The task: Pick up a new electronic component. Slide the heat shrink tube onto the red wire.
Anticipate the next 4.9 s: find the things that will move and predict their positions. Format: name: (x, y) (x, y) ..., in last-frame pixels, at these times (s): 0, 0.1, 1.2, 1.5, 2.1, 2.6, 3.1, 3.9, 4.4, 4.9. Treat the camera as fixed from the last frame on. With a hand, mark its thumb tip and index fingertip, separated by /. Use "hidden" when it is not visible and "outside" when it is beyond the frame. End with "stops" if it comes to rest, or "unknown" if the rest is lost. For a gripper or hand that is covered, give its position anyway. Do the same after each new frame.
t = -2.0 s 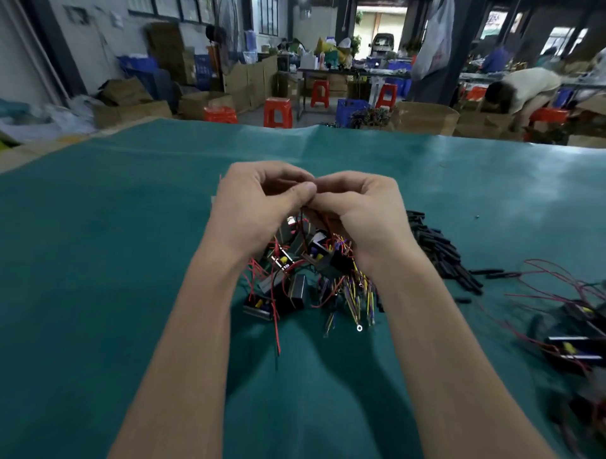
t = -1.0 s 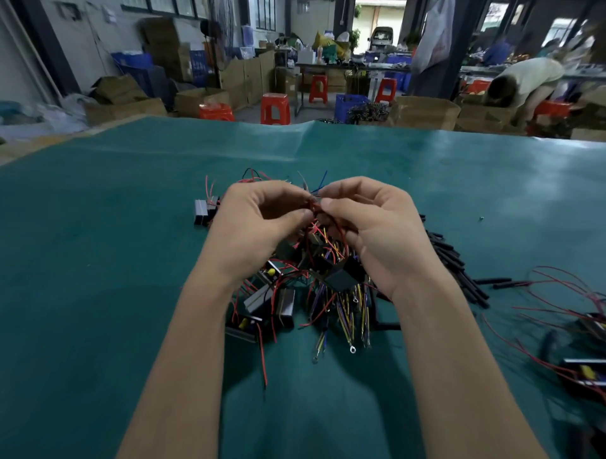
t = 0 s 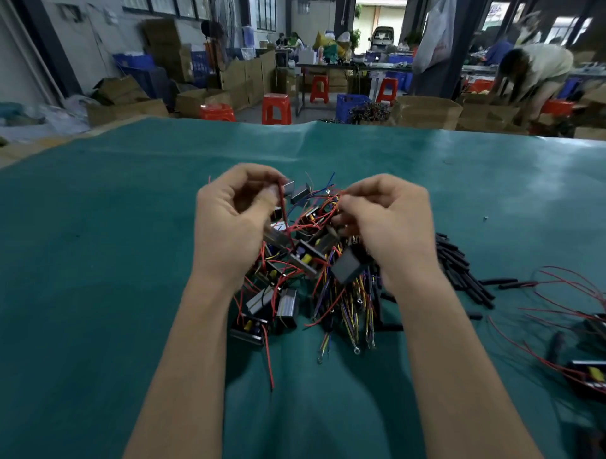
black electronic module with yellow part and red wires: (308, 257) (296, 246) (448, 388) (474, 376) (493, 403) (468, 378) (465, 374) (472, 379) (469, 383) (469, 394)
grey-black electronic module with red and blue wires: (348, 265) (370, 256) (516, 398) (521, 403) (531, 414) (513, 385) (495, 392) (506, 394) (517, 404) (506, 412)
left hand: (276, 193)/(286, 182) (252, 187)/(260, 178) (448, 333)/(445, 350) (472, 312)/(473, 328) (484, 335)/(504, 340) (462, 323)/(471, 339) (458, 325)/(466, 324) (468, 328)/(470, 334) (462, 331)/(469, 339) (465, 339)/(460, 318)
right hand: (342, 204)/(343, 200) (368, 194)/(371, 190) (466, 311)/(471, 307) (498, 321)/(493, 316) (522, 314)/(523, 308) (486, 384)/(496, 378) (476, 364)/(483, 368) (509, 372)/(503, 377) (531, 419)/(490, 388) (487, 366)/(494, 350)

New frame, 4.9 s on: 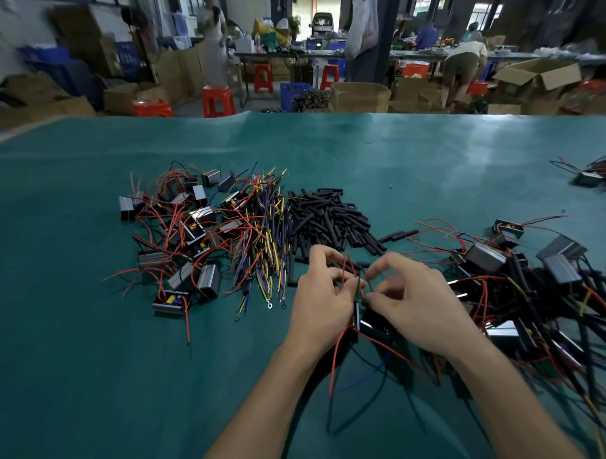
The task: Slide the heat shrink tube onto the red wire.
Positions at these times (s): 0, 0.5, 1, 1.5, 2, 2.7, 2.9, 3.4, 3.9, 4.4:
black heat shrink tube: hidden hidden hidden hidden hidden (366, 209) (400, 202) (392, 223) (399, 220) (370, 200)
black heat shrink tube: (405, 236) (405, 236) (405, 236) (405, 236) (405, 236) (405, 236) (405, 236) (400, 231) (395, 227) (378, 200)
left hand: (353, 280)/(344, 263) (350, 272)/(361, 273) (361, 270)/(357, 295) (364, 274)/(364, 295) stops
right hand: (366, 296)/(367, 282) (363, 277)/(366, 270) (361, 283)/(360, 277) (379, 260)/(375, 253) (312, 240)/(326, 235) (378, 225)/(378, 217) (402, 215)/(401, 220) (389, 240)/(385, 234) (402, 233)/(395, 226) (368, 221)/(367, 218)

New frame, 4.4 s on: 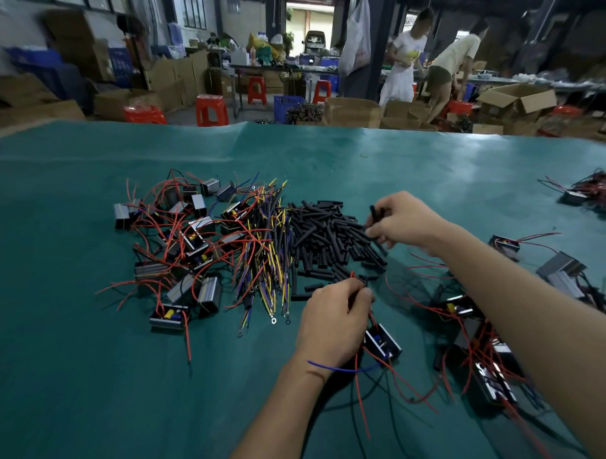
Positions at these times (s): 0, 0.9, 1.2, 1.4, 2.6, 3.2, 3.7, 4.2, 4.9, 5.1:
black heat shrink tube: (374, 214) (402, 265) (407, 263) (404, 266) (401, 273) (408, 265) (400, 270) (397, 273) (394, 277) (387, 281)
black heat shrink tube: (382, 214) (426, 270) (428, 271) (424, 270) (422, 276) (428, 268) (419, 271) (413, 276) (417, 280) (406, 285)
left hand: (368, 286)/(368, 307) (376, 293)/(378, 305) (376, 294)/(379, 305) (376, 295)/(378, 307) (373, 299)/(379, 295) (371, 295)/(382, 293) (372, 295)/(377, 296) (372, 296)/(379, 301) (382, 301)/(382, 294) (386, 304)/(377, 293)
right hand: (372, 235)/(371, 232) (397, 266)/(399, 268) (399, 265)/(397, 267) (392, 266)/(395, 273) (395, 275)/(388, 270) (402, 266)/(399, 262) (393, 274)/(390, 269) (388, 278)/(388, 275) (378, 280)/(388, 290) (371, 288)/(378, 297)

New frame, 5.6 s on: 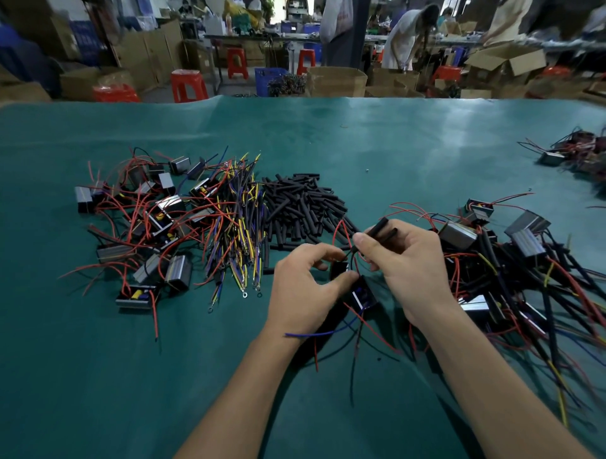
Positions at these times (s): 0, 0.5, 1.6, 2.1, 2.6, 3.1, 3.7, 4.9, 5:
grey-black electronic module with red and blue wires: (361, 294) (363, 294) (357, 291) (353, 290) (353, 280) (350, 276) (344, 284) (352, 290) (353, 293)
black heat shrink tube: (371, 234) (356, 245) (355, 245) (346, 253) (343, 254) (323, 247) (327, 245) hidden hidden
black heat shrink tube: (388, 236) (371, 249) (370, 253) (372, 266) (381, 264) hidden hidden (380, 250) (379, 252)
left hand: (356, 274)/(347, 259) (344, 276)/(345, 268) (344, 267)/(345, 267) (339, 263)/(343, 248) (345, 255)/(345, 259) (325, 244)/(321, 250) (333, 248)/(327, 250) (343, 255)/(345, 251) (344, 262)/(348, 256)
right hand: (356, 233)/(362, 242) (339, 252)/(352, 264) (342, 261)/(354, 264) (339, 272)/(350, 271) (353, 278)/(361, 277) (351, 282)/(351, 267) (336, 274)/(341, 275) (352, 245)/(353, 242) (345, 250)/(355, 242)

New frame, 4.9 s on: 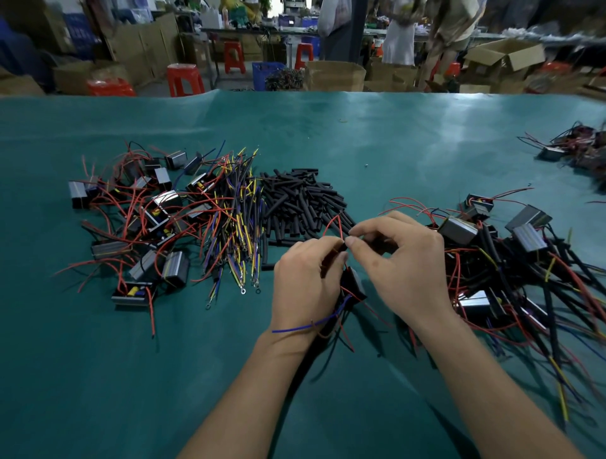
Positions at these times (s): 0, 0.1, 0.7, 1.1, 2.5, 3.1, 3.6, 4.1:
grey-black electronic module with red and blue wires: (351, 286) (352, 288) (368, 288) (357, 291) (351, 300) (341, 299) stops
black heat shrink tube: (381, 245) (379, 248) (394, 212) (360, 238) (375, 215) (370, 215) (362, 217) (368, 222)
left hand: (343, 251)/(344, 246) (343, 258)/(348, 251) (350, 264)/(348, 272) (336, 264)/(330, 253) (338, 252)/(344, 243) (335, 242)/(342, 241) (332, 241)/(338, 241) (328, 239)/(333, 239)
right hand: (351, 240)/(352, 237) (344, 245)/(355, 237) (395, 205)/(400, 209) (348, 230)/(363, 238) (367, 219)/(370, 213) (361, 222)/(364, 215) (349, 226)/(355, 218) (354, 227)/(361, 225)

